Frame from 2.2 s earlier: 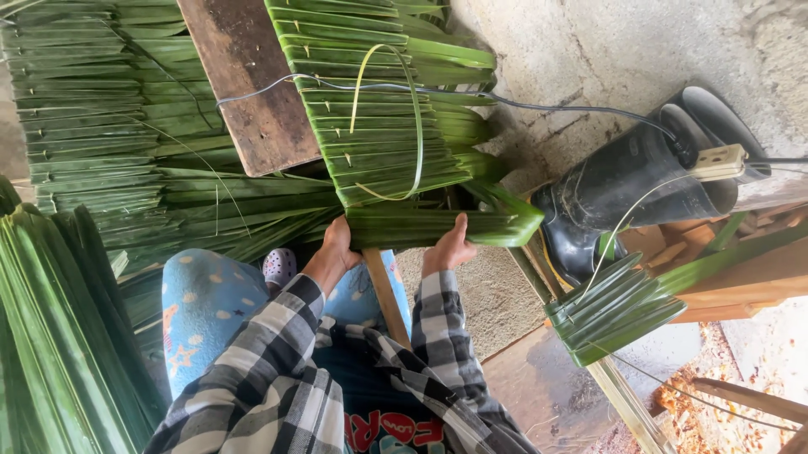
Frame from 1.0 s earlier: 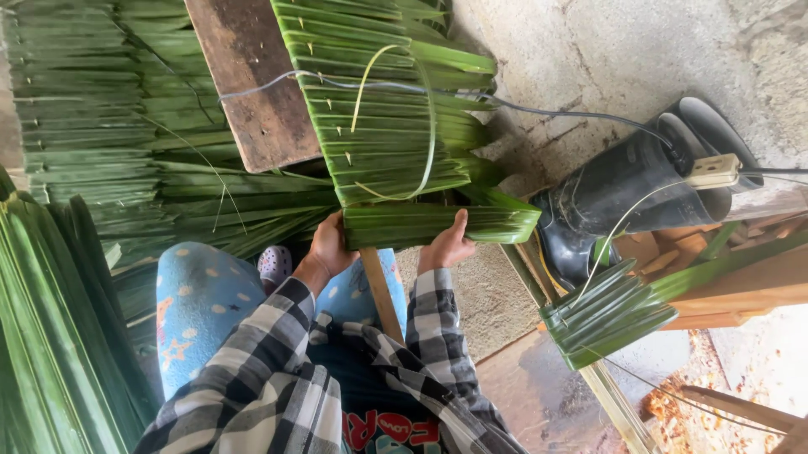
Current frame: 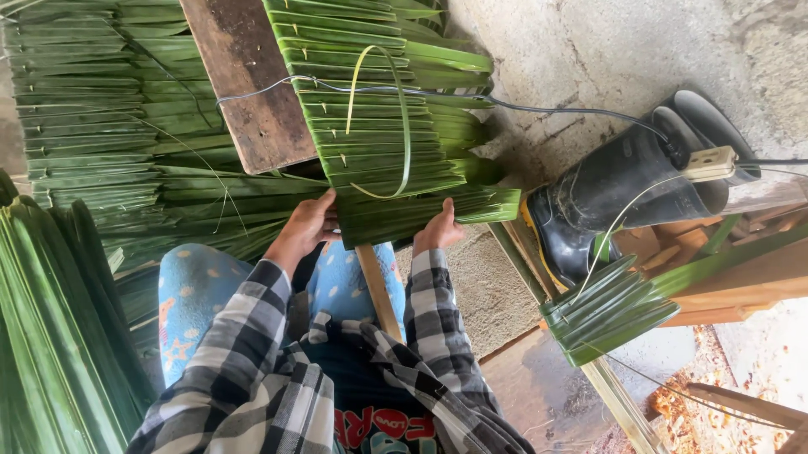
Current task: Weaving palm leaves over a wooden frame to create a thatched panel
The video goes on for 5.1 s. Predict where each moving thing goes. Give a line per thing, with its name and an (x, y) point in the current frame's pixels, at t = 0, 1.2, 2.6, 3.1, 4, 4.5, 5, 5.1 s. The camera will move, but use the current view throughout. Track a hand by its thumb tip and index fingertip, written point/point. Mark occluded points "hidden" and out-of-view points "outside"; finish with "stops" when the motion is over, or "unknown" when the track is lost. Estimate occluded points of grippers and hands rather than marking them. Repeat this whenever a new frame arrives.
folded green palm leaf: (417, 217) (411, 223) (393, 212) (390, 211) (398, 209) (392, 217) stops
left hand: (337, 191)/(343, 209) (346, 208)/(345, 205) (354, 203)/(346, 216) (357, 203)/(348, 213) (275, 190)/(282, 203) (233, 155)/(237, 164) (241, 169)/(248, 179) (240, 170)/(247, 179)
right hand: (449, 203)/(453, 209) (450, 199)/(451, 218) (432, 182)/(430, 200) (417, 182)/(414, 202) (367, 191)/(370, 199) (357, 200)/(366, 209) stops

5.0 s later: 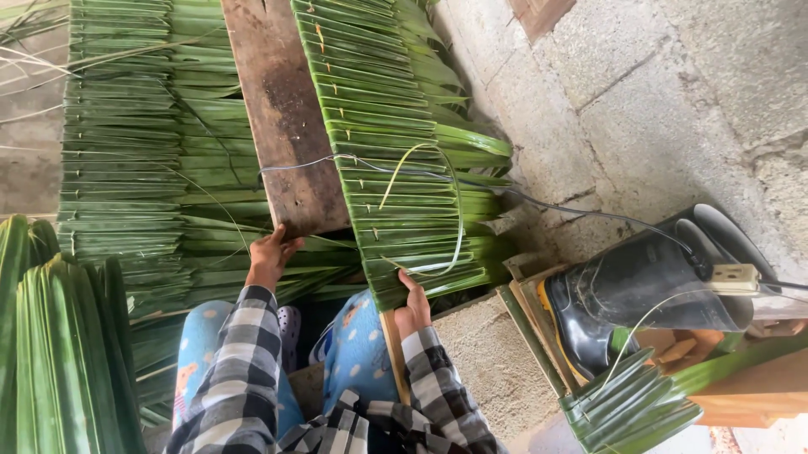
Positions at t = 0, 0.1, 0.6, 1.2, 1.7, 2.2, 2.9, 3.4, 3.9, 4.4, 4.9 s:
thin pale-green stitching strip: (453, 177) (453, 177) (453, 177) (453, 177) (443, 172) (439, 171) (444, 172) (445, 241) (454, 255) (455, 255) (422, 227)
left hand: (279, 224)/(282, 232) (278, 224)/(282, 232) (276, 224)/(283, 236) (341, 196)/(335, 197) (379, 201)/(374, 203) (382, 195)/(377, 197) (388, 184)/(380, 185) (385, 261)/(375, 264) (389, 266)/(382, 265) (388, 270)/(381, 270) (380, 259)/(375, 257)

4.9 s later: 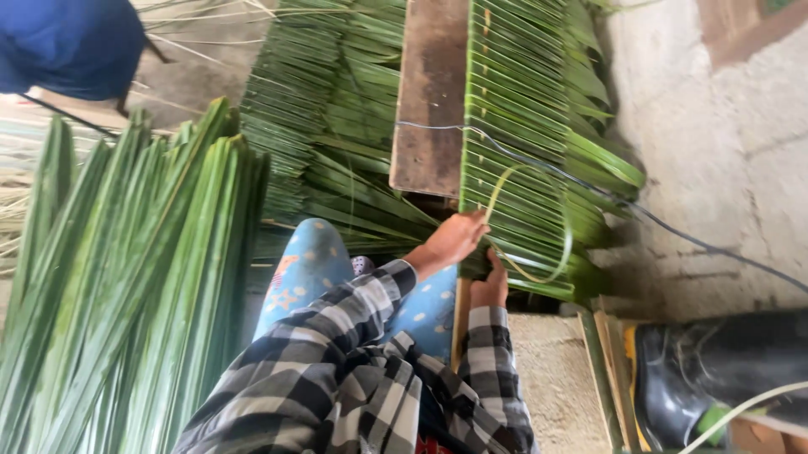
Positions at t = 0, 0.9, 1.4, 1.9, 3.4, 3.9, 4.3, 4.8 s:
thin pale-green stitching strip: (561, 195) (606, 230) (596, 205) (589, 184) (609, 237) (588, 234) (578, 230) (580, 233)
left hand: (487, 230)/(484, 227) (489, 246)/(492, 241) (486, 247)/(487, 236) (489, 238)/(487, 231) (455, 249)/(464, 248) (468, 259)/(466, 258) stops
right hand: (499, 254)/(495, 253) (486, 247)/(490, 246) (493, 246)/(489, 246) (494, 247)/(490, 248) (507, 234)/(502, 247) (505, 239)/(496, 245) stops

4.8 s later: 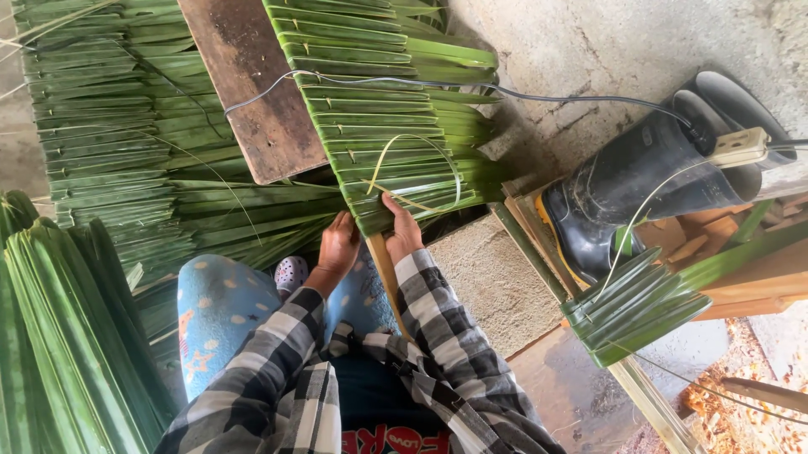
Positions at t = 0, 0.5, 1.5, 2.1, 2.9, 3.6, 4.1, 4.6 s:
thin pale-green stitching strip: (442, 151) (443, 152) (422, 158) (408, 150) (372, 172) (431, 167) (466, 164) (404, 104)
left hand: (358, 223)/(356, 230) (364, 224)/(363, 227) (354, 215)/(352, 218) (367, 186)/(366, 190) (421, 276)/(411, 297) unknown
right hand: (384, 192)/(391, 203) (382, 192)/(388, 204) (386, 199)/(386, 205) (368, 230)/(377, 206) (385, 193)/(385, 198) (389, 198)/(388, 196) (376, 221)/(386, 202) (386, 201)/(389, 206)

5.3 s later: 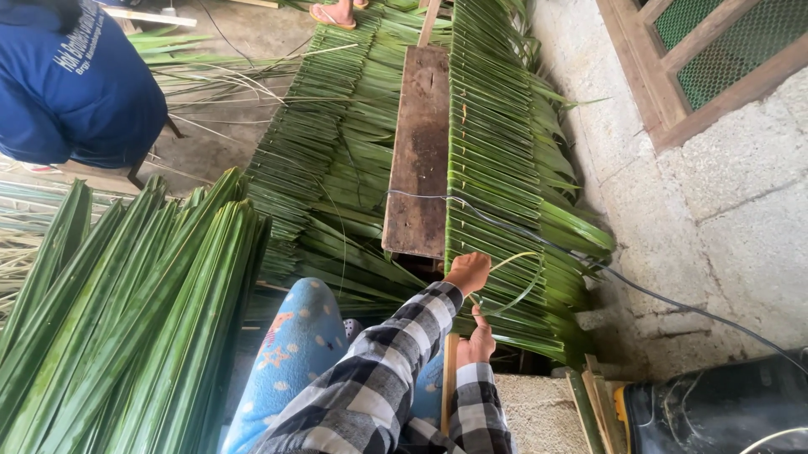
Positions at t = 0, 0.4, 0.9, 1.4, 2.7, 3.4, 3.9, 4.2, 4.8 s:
thin pale-green stitching strip: (539, 260) (541, 263) (541, 259) (544, 264) (538, 316) (583, 273) stops
left hand: (476, 275)/(478, 274) (478, 285)/(476, 277) (489, 330)/(501, 326) (452, 289)/(458, 292) (512, 414)/(506, 426) (502, 377)/(517, 371) (364, 301)/(379, 314) (367, 302)/(376, 314) (378, 312)/(382, 319)
right hand: (479, 309)/(478, 314) (479, 307)/(479, 316) (479, 305)/(475, 312) (474, 300)/(471, 314) (477, 300)/(471, 303) (492, 323)/(483, 328) (503, 306)/(499, 304) (504, 309)/(499, 307) (496, 300)/(494, 311)

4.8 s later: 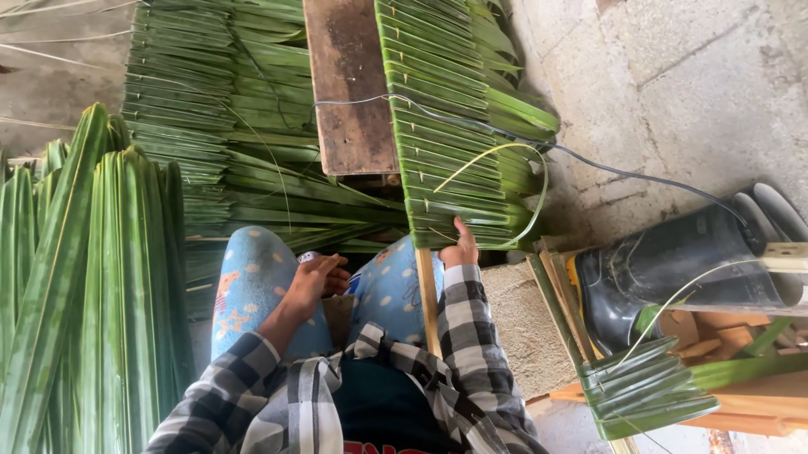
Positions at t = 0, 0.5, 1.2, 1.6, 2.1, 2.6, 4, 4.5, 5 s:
left hand: (336, 254)/(343, 259) (339, 252)/(346, 257) (317, 242)/(326, 245) (326, 245)/(333, 248) (331, 246)/(340, 250) (321, 241)/(331, 245) (308, 231)/(323, 236) (310, 230)/(323, 236) (325, 235)/(335, 241)
right hand: (455, 209)/(455, 220) (443, 253)/(438, 245) (421, 269)/(435, 258) (434, 263)/(434, 263) (438, 247)/(435, 255) (441, 244)/(437, 244) (456, 231)/(456, 227) (446, 234)/(449, 226) (432, 250)/(436, 244)

